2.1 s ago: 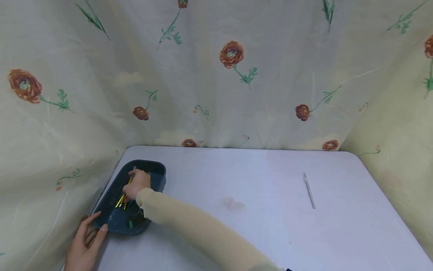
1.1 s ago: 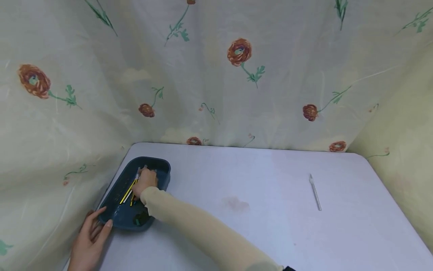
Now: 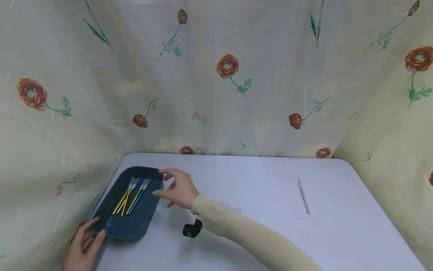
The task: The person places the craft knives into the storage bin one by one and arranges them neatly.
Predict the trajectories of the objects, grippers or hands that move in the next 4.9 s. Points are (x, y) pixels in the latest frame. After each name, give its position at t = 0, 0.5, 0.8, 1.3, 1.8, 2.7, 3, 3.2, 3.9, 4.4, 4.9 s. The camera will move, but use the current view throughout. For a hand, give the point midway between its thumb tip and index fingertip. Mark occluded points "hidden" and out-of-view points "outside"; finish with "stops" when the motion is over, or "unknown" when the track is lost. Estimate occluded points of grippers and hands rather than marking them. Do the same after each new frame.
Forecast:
right hand: (165, 179) (200, 182) (228, 179) (271, 174) (295, 179) (298, 186) (298, 187) (299, 188) (300, 187) (302, 186) (295, 184)

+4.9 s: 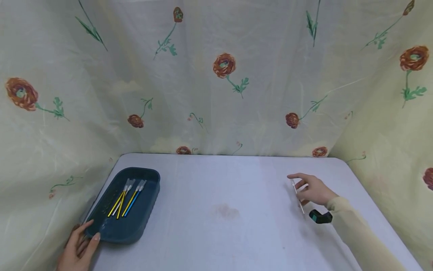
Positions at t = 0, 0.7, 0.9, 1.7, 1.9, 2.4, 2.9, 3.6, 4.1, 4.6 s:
silver craft knife: (298, 196) (271, 193) (259, 191) (209, 193) (193, 196) (166, 199) (141, 195) (124, 197) (116, 200) (118, 204)
right hand: (292, 184) (266, 179) (255, 177) (209, 178) (195, 180) (170, 183) (148, 181) (132, 183) (125, 187) (126, 190)

